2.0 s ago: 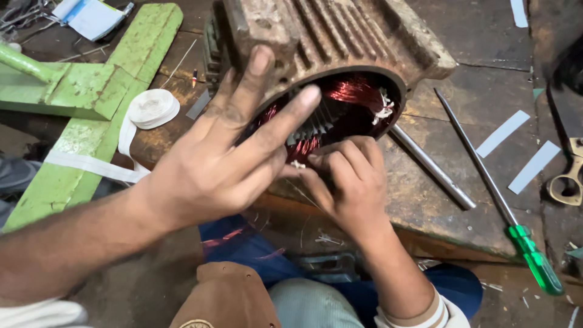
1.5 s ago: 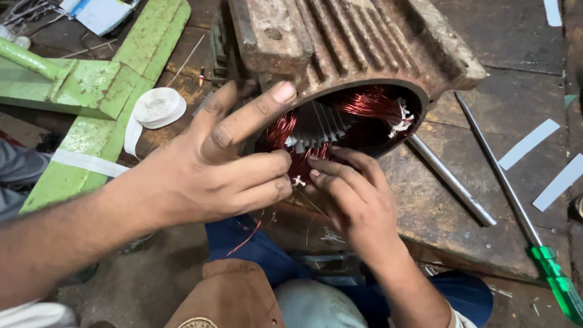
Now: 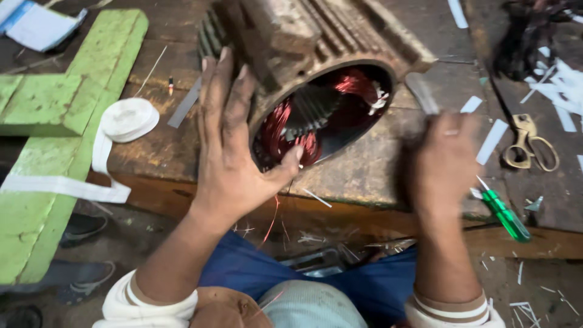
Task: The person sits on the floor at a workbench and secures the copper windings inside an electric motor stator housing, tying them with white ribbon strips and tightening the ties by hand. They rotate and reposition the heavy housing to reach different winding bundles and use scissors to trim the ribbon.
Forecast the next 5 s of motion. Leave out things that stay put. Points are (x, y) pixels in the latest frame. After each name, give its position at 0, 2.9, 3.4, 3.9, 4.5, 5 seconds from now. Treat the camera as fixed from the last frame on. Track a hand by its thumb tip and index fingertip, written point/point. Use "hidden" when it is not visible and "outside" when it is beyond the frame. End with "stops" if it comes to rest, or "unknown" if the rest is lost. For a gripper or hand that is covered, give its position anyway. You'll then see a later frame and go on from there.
ribbed motor stator housing with copper windings: (310, 77) (320, 82) (312, 55) (299, 59) (318, 59) (328, 66)
red-tipped mallet with steel handle: (424, 98) (455, 117) hidden hidden hidden hidden
left hand: (296, 148)/(240, 82) outside unknown
right hand: (439, 132)/(443, 122) (474, 104)/(474, 82) (386, 146)/(383, 132) (400, 146)/(384, 129) (404, 129)/(370, 102) (393, 131)/(380, 102)

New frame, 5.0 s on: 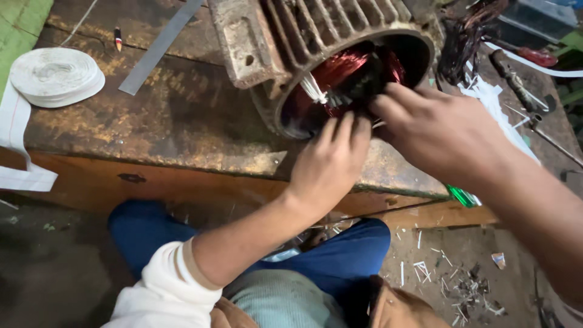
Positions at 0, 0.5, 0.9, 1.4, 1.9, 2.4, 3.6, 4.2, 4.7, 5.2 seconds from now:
ribbed motor stator housing with copper windings: (326, 50) (316, 62) (316, 64) (337, 60) (331, 49) (320, 45) (309, 43) (309, 43) (323, 37) (339, 46)
red-tipped mallet with steel handle: hidden (457, 164) (457, 164) (457, 164) (457, 121) (464, 169) (418, 99) (406, 142) (441, 112) (432, 119)
left hand: (358, 138)/(358, 119) (345, 144)/(355, 124) (358, 124)/(354, 113) (283, 97)/(266, 57) (301, 93)/(285, 59) (347, 157)/(360, 125) (329, 159)/(351, 121) (329, 159)/(337, 134) (310, 137)/(293, 89) (248, 61)/(249, 63)
right hand: (385, 127)/(377, 96) (390, 89)/(450, 46) (393, 94)/(448, 62) (405, 114)/(446, 76) (454, 143)/(453, 118) (463, 194)/(465, 186) (411, 153)/(391, 148) (430, 162)/(421, 153) (447, 136)/(445, 120) (446, 135)/(448, 128)

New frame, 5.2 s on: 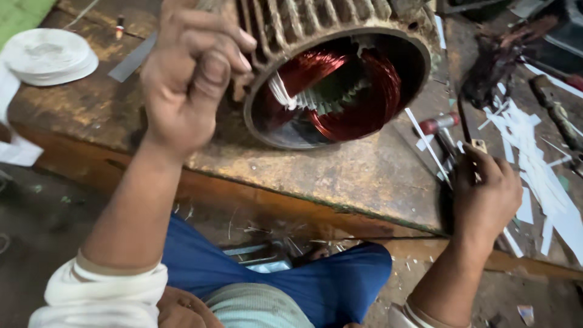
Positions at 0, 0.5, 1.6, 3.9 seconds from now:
ribbed motor stator housing with copper windings: (328, 55) (316, 54) (310, 52) hidden
left hand: (226, 63)/(237, 66) (199, 47)/outside (163, 22)/(186, 11) unknown
right hand: (467, 163)/(469, 156) (450, 163)/(456, 157) (448, 159)/(453, 157) (430, 173)/(445, 171)

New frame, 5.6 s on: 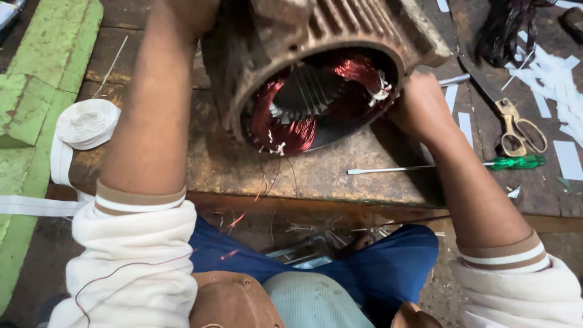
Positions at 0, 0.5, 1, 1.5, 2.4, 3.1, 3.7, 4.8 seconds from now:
ribbed motor stator housing with copper windings: hidden (318, 54) (318, 54) (325, 49) (179, 136) stops
red-tipped mallet with steel handle: (448, 81) (421, 88) stops
roll of white ribbon with loose tail: (87, 124) (87, 124) (87, 124) (87, 124) (91, 118) (111, 126) (148, 182) (156, 211)
right hand: (380, 108)/(384, 94) (357, 167)/(356, 157) (324, 171)/(312, 142) (283, 156)/(285, 133) (266, 235)/(259, 229) (233, 259)/(221, 237) (258, 257)/(250, 234) (295, 257)/(288, 260)

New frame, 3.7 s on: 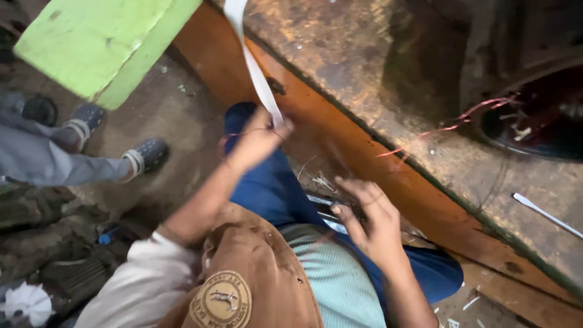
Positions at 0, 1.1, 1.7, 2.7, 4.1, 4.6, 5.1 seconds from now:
roll of white ribbon with loose tail: (251, 59) (258, 98) (258, 94) (257, 88) (258, 76) outside outside
thin white ribbon tie strip: hidden hidden hidden hidden hidden (338, 258) (360, 214)
left hand: (290, 126)/(288, 120) (293, 120)/(315, 130) (344, 212)/(352, 205) (327, 186)/(330, 172) (353, 194)/(316, 196) (232, 172)/(220, 181) (251, 107)/(236, 104)
right hand: (336, 208)/(344, 182) (360, 226)/(348, 223) (354, 233)/(349, 225) (351, 246)/(355, 234) (361, 261)/(350, 257) (390, 321)/(399, 318) (442, 264)/(426, 266)

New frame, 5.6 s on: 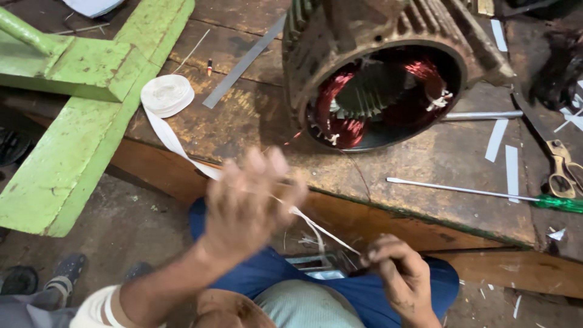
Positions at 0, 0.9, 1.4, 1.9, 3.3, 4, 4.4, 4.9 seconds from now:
thin white ribbon tie strip: (328, 234) (332, 185) (331, 180) (340, 171) (321, 177) (317, 132) (313, 126) (312, 126)
left hand: (286, 186)/(290, 179) (306, 132)/(317, 128) (300, 153)/(310, 123) (306, 129)/(306, 118) (319, 157)/(316, 144) (309, 144)/(312, 132) (308, 142)/(306, 129) (306, 138)/(307, 128)
right hand: (379, 263)/(377, 257) (347, 119)/(362, 109) (347, 120)/(342, 103) (355, 97)/(338, 111) (326, 192)/(326, 184) (335, 127)/(338, 104) (349, 108)/(330, 113) (371, 89)/(323, 110)

